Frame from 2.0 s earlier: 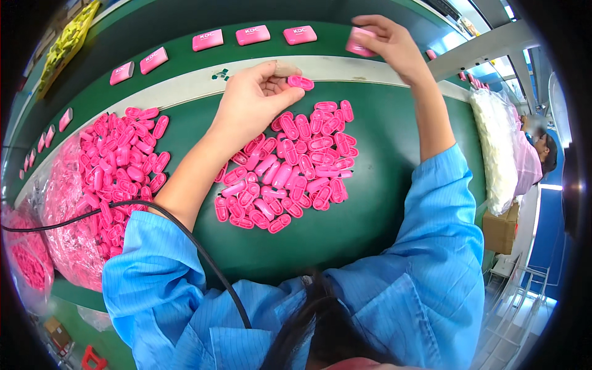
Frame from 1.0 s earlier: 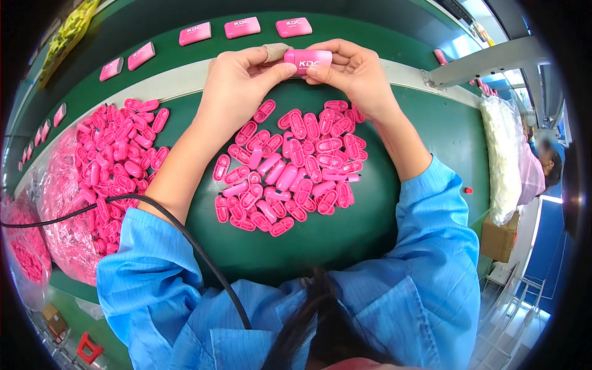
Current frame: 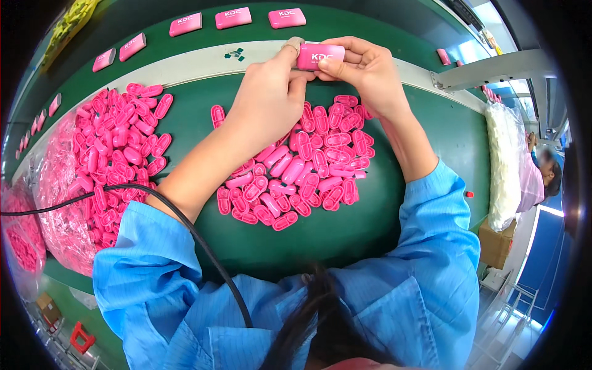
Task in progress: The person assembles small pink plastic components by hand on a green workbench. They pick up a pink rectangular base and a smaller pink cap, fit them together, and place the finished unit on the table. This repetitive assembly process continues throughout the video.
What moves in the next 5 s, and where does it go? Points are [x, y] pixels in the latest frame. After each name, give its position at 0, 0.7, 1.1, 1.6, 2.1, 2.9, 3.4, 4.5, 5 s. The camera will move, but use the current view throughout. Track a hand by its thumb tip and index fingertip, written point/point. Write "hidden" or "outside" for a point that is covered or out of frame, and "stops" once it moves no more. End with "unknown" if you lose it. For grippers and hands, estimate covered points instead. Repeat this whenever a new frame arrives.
pink KDC rectangular base: [322, 57] [336, 24] stops
pink KDC rectangular base: hidden [443, 53] [443, 53] [443, 53] [443, 53] [348, 36] [334, 48] [322, 26] [326, 7]
pink KDC rectangular base: hidden hidden hidden hidden hidden hidden [447, 53] [447, 53] [407, 37]
small pink oval cap: [274, 100] [274, 100] [274, 100] [310, 74] [310, 49] [299, 43] [304, 47] [302, 28] hidden
small pink oval cap: hidden hidden hidden hidden hidden [288, 85] [288, 85] hidden [303, 77]
left hand: [299, 76]/[302, 45] [251, 62]/[251, 39] [280, 86]/[285, 62] [306, 76]/[300, 61] [309, 53]/[310, 42] [301, 47]/[304, 41] [305, 56]/[297, 41] [302, 52]/[290, 16] [305, 76]/[299, 65]
right hand: [324, 62]/[320, 47] [351, 23]/[355, 14] [341, 43]/[337, 35] [336, 51]/[330, 47] [328, 52]/[321, 45] [340, 44]/[333, 36] [327, 58]/[323, 44] [324, 36]/[321, 24] [411, 22]/[415, 18]

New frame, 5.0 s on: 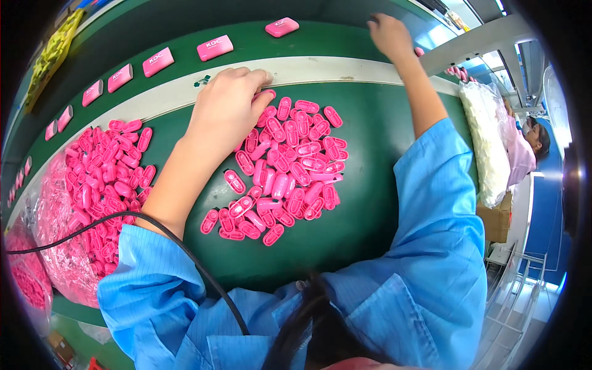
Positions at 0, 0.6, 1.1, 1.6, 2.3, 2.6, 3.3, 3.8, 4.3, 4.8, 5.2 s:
pink KDC rectangular base: [363, 39] [327, 34] [289, 59] [281, 68] [270, 73] [270, 79] [252, 93] [285, 30] [277, 32] stops
pink KDC rectangular base: hidden hidden hidden [395, 50] [395, 50] [395, 50] [395, 50] [395, 50] [372, 31] [295, 59] [284, 74]
small pink oval cap: [268, 95] [263, 78] [257, 64] [260, 66] [260, 67] [263, 71] hidden hidden hidden hidden hidden
small pink oval cap: hidden hidden hidden hidden hidden hidden hidden [240, 109] [270, 77] [252, 64] [259, 67]
left hand: [270, 94]/[263, 84] [266, 86]/[262, 72] [253, 64]/[252, 56] [260, 69]/[261, 56] [262, 75]/[258, 58] [262, 80]/[260, 60] [263, 82]/[267, 49] [235, 113]/[227, 106] [270, 81]/[270, 71] [254, 64]/[256, 60] [263, 72]/[262, 59]
right hand: [371, 20]/[374, 15] [328, 37]/[329, 34] [289, 64]/[284, 54] [283, 73]/[278, 62] [286, 73]/[281, 59] [285, 75]/[282, 58] [282, 76]/[282, 60] [302, 28]/[311, 17] [367, 30]/[375, 21] [293, 63]/[283, 57] [283, 76]/[277, 66]

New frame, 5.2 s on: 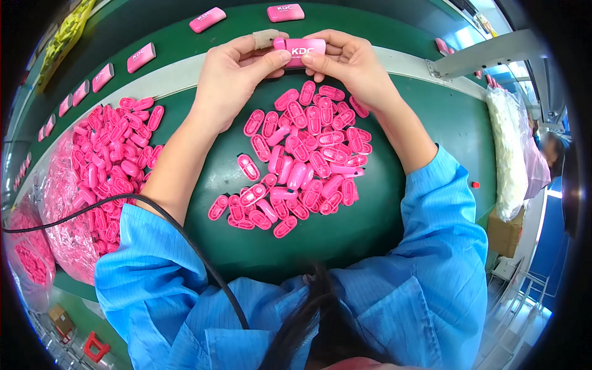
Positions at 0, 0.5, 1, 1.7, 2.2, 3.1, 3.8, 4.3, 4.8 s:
pink KDC rectangular base: [305, 53] [297, 56] [301, 52] [306, 10] stops
pink KDC rectangular base: hidden hidden hidden hidden [375, 25] [279, 49] [297, 9] [291, 13] [291, 13]
pink KDC rectangular base: hidden hidden hidden hidden hidden [429, 42] [429, 42] [372, 40] [307, 49]
small pink oval cap: hidden hidden hidden [286, 82] [283, 55] [283, 51] hidden hidden hidden
small pink oval cap: hidden hidden hidden hidden hidden hidden hidden [292, 69] [281, 51]
left hand: [284, 54]/[284, 40] [283, 62]/[279, 44] [287, 73]/[279, 34] [282, 85]/[279, 74] [284, 57]/[287, 41] [283, 58]/[280, 42] [303, 91]/[283, 82] [298, 74]/[300, 55] [283, 57]/[287, 49]
right hand: [306, 59]/[299, 49] [306, 61]/[300, 49] [302, 62]/[308, 46] [399, 13]/[404, 9] [372, 28]/[377, 16] [306, 60]/[301, 39] [306, 15]/[311, 7] [414, 37]/[425, 40] [313, 42]/[313, 36]

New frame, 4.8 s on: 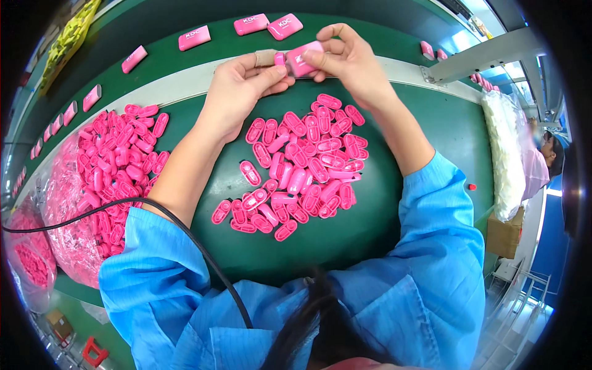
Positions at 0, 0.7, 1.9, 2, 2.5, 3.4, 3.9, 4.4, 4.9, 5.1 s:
pink KDC rectangular base: [305, 59] [293, 64] [318, 18] stops
pink KDC rectangular base: [426, 50] [426, 50] [404, 43] [371, 28] [306, 61] [307, 57] [295, 26] stops
pink KDC rectangular base: hidden hidden hidden hidden [418, 45] [418, 45] [418, 45] [382, 36] [320, 56] [316, 60]
small pink oval cap: hidden hidden [293, 83] [296, 68] [284, 56] [287, 55] hidden hidden hidden hidden
small pink oval cap: hidden hidden hidden hidden hidden hidden [298, 104] [304, 72] [282, 54] [286, 54]
left hand: [282, 67]/[286, 59] [279, 75]/[275, 51] [300, 91]/[301, 75] [298, 74]/[301, 62] [285, 61]/[283, 43] [293, 82]/[283, 44] [312, 110]/[311, 91] [304, 80]/[301, 66] [284, 58]/[283, 43] [288, 61]/[287, 46]
right hand: [310, 52]/[310, 46] [303, 71]/[302, 50] [396, 35]/[404, 33] [369, 27]/[373, 28] [307, 65]/[300, 56] [309, 69]/[311, 51] [346, 17]/[352, 12] [367, 29]/[375, 28] [312, 62]/[305, 47] [312, 62]/[305, 51]

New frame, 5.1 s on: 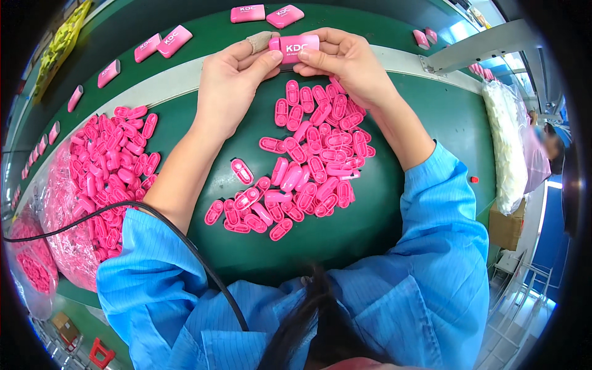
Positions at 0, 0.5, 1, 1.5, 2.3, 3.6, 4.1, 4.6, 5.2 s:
pink KDC rectangular base: [300, 49] [280, 50] [304, 9] [244, 14] stops
pink KDC rectangular base: [421, 39] [421, 39] [421, 39] [406, 29] [295, 49] [290, 57] [298, 19] stops
pink KDC rectangular base: hidden hidden hidden hidden [402, 25] [402, 25] [366, 21] [331, 20] [299, 52]
small pink oval cap: [275, 45] [269, 50] [296, 13] hidden hidden hidden hidden hidden hidden
small pink oval cap: hidden hidden [291, 92] [283, 79] [270, 45] hidden hidden hidden hidden
small pink oval cap: hidden hidden hidden hidden [276, 112] hidden [278, 117] [274, 56] [279, 47]
left hand: [277, 53]/[276, 37] [277, 65]/[270, 39] [284, 73]/[269, 51] [289, 79]/[290, 60] [275, 53]/[269, 39] [281, 68]/[276, 40] [273, 116]/[285, 103] [279, 60]/[281, 45] [280, 55]/[273, 42]
right hand: [303, 53]/[295, 41] [298, 56]/[295, 39] [312, 15]/[313, 11] [400, 30]/[408, 25] [298, 56]/[291, 44] [298, 64]/[297, 44] [355, 1]/outside [340, 22]/[337, 10] [302, 56]/[296, 37]

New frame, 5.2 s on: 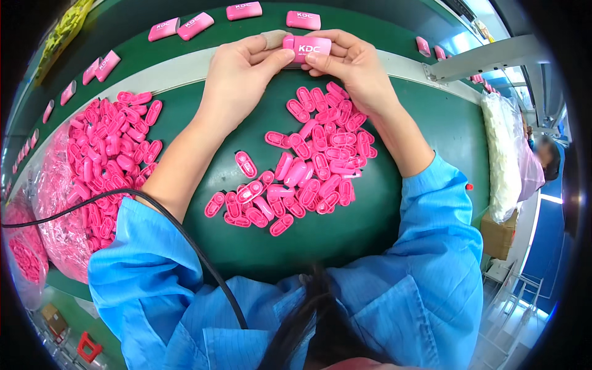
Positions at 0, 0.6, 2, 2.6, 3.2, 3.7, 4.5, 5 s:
pink KDC rectangular base: [312, 50] [306, 52] [302, 12] stops
pink KDC rectangular base: [423, 46] [423, 46] [309, 51] [304, 49] [304, 51] [310, 30] [303, 17] [303, 17]
pink KDC rectangular base: hidden hidden [423, 42] [423, 42] [423, 42] [423, 42] [345, 25] [318, 45]
small pink oval cap: hidden hidden [284, 48] [284, 49] [285, 51] [293, 31] hidden hidden
small pink oval cap: hidden hidden [310, 86] [310, 86] [310, 86] [310, 86] [278, 59] [280, 52]
left hand: [290, 52]/[283, 39] [294, 75]/[285, 34] [286, 52]/[284, 38] [289, 58]/[285, 39] [289, 59]/[284, 43] [291, 60]/[285, 27] [282, 61]/[288, 44] [282, 54]/[281, 30]
right hand: [312, 55]/[306, 37] [307, 60]/[311, 42] [315, 55]/[309, 46] [315, 56]/[312, 41] [316, 60]/[313, 42] [317, 35]/[317, 27] [353, 28]/[343, 22] [313, 51]/[311, 40]

